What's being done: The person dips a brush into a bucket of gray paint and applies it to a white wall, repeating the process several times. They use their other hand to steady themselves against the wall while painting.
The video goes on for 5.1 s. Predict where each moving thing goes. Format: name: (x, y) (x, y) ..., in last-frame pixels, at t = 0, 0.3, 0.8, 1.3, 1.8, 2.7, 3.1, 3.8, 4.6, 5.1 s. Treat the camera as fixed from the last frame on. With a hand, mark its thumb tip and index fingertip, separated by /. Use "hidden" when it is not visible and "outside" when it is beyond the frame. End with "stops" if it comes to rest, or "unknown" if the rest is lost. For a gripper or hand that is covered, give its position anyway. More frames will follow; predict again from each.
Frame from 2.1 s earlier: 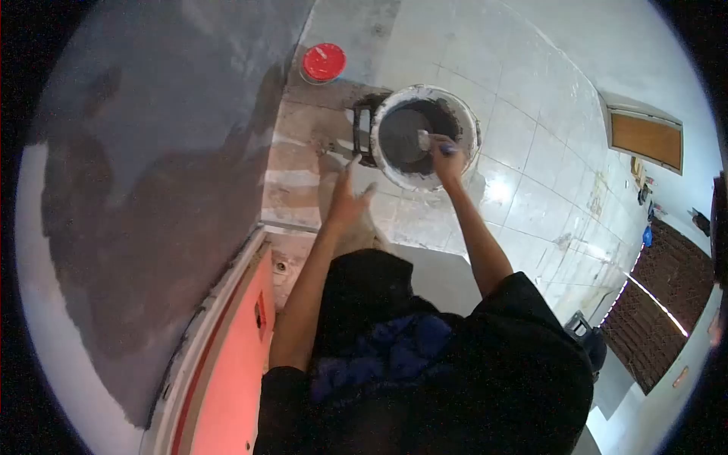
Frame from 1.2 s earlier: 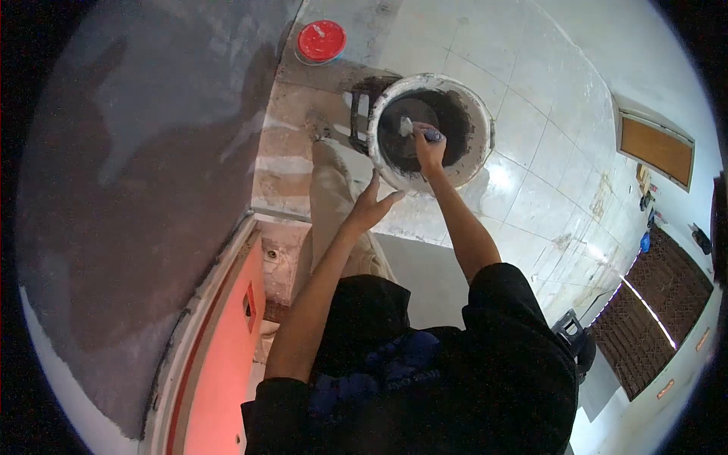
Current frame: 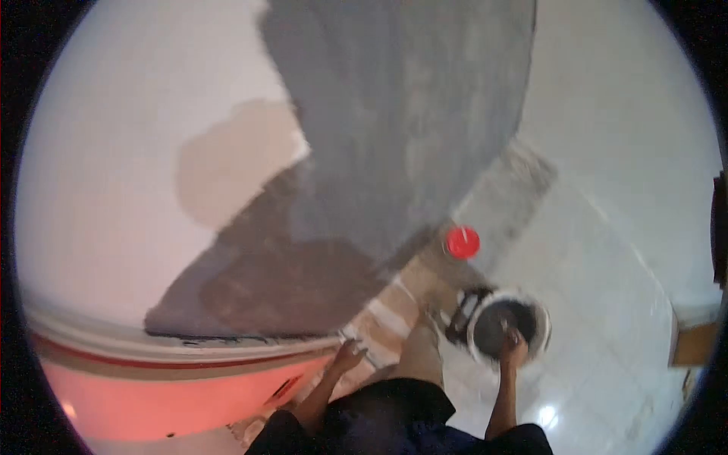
paintbrush with blue patterned handle: (508, 333) (533, 320) (411, 37) outside outside outside outside hidden hidden outside
left hand: (367, 350)/(360, 341) (336, 328)/(331, 313) (80, 143)/(62, 104) unknown
right hand: (509, 333)/(510, 330) (532, 325)/(534, 322) (434, 51)/(426, 38) outside outside outside outside unknown

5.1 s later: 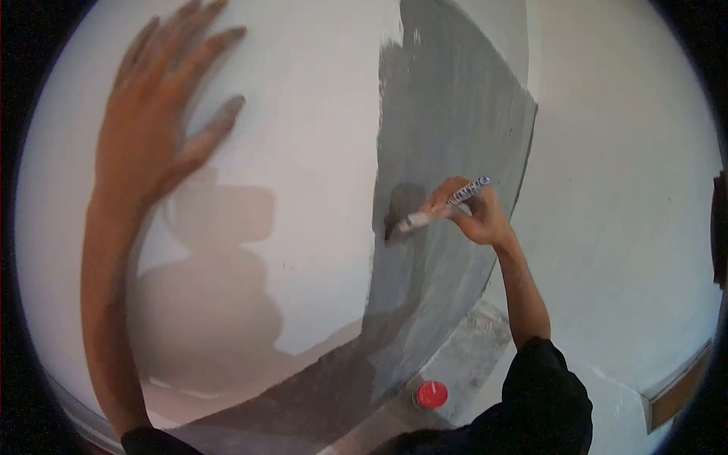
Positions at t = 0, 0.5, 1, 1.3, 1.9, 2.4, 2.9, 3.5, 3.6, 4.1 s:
paintbrush with blue patterned handle: (438, 209) (479, 112) (456, 2) outside outside outside outside (498, 39) (494, 45) (504, 46)
right hand: (440, 217)/(438, 203) (492, 114)/(493, 107) (456, 0)/outside outside outside outside outside (504, 35)/(504, 30) (499, 44)/(500, 40) (506, 38)/(507, 36)

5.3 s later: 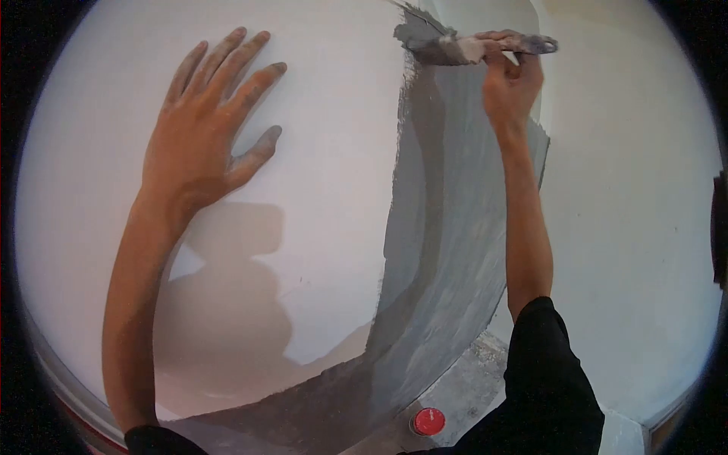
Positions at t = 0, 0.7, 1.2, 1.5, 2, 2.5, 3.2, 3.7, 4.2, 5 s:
paintbrush with blue patterned handle: (481, 48) (478, 38) (498, 65) (460, 56) (481, 69) (496, 84) (436, 143) (437, 150) (465, 102) (448, 39)
right hand: (489, 44)/(491, 41) (487, 33)/(488, 28) (502, 58)/(507, 53) (474, 50)/(479, 45) (484, 66)/(492, 63) (490, 81)/(498, 76) (438, 156)/(431, 152) (437, 162)/(437, 158) (469, 98)/(470, 95) (469, 21)/(462, 18)

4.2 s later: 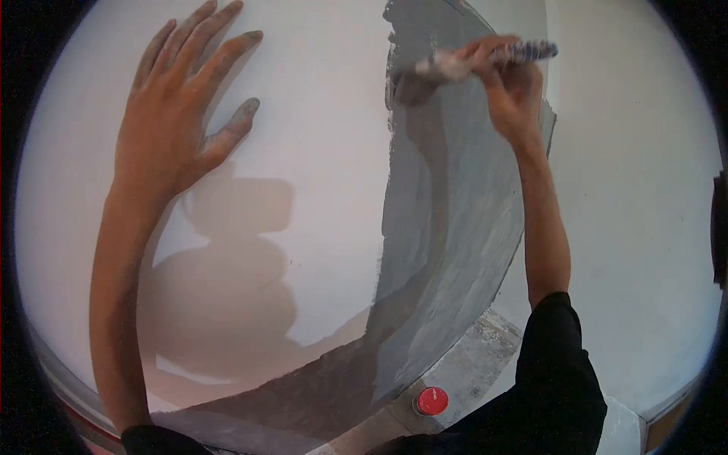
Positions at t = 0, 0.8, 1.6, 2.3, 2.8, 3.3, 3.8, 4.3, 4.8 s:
paintbrush with blue patterned handle: (470, 64) outside outside (485, 64) (496, 57) (512, 23) (463, 33) (447, 47) (586, 207)
right hand: (474, 60)/(476, 56) outside outside (505, 55)/(502, 53) (515, 44)/(508, 39) (535, 17)/(525, 10) (477, 20)/(471, 15) (457, 30)/(447, 26) (612, 206)/(603, 197)

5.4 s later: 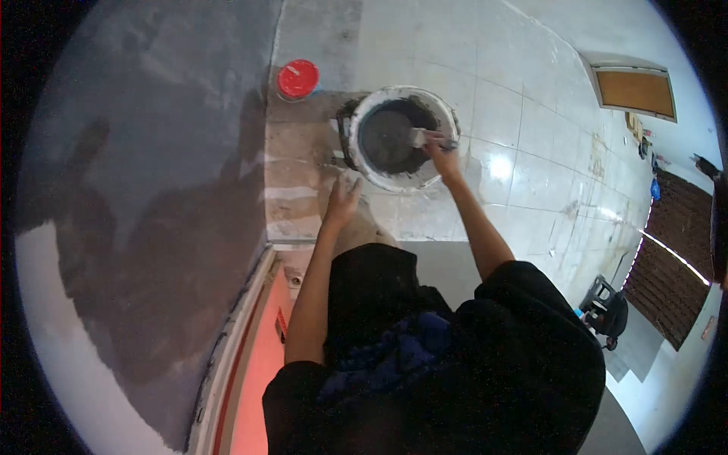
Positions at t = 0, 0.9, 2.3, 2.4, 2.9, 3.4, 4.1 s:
paintbrush with blue patterned handle: (427, 139) (402, 135) outside hidden (35, 269) (62, 255) hidden
left hand: (361, 184)/(349, 170) (377, 193)/(357, 180) (216, 335)/(204, 329) (181, 378)/(167, 376) unknown
right hand: (427, 138)/(424, 133) (402, 134)/(400, 131) outside unknown

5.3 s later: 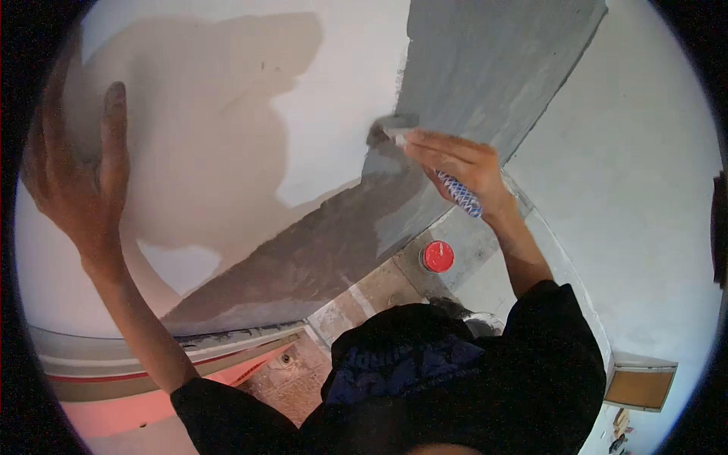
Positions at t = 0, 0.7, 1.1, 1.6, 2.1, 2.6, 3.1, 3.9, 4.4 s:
paintbrush with blue patterned handle: (424, 162) (467, 172) (455, 125) (470, 101) (480, 93) (485, 65) (492, 56) (460, 83) (477, 63)
right hand: (428, 171)/(410, 148) (461, 179)/(461, 169) (454, 126)/(448, 118) (462, 96)/(456, 93) (470, 89)/(467, 85) (478, 62)/(475, 62) (479, 54)/(482, 55) (457, 78)/(456, 79) (469, 48)/(468, 48)

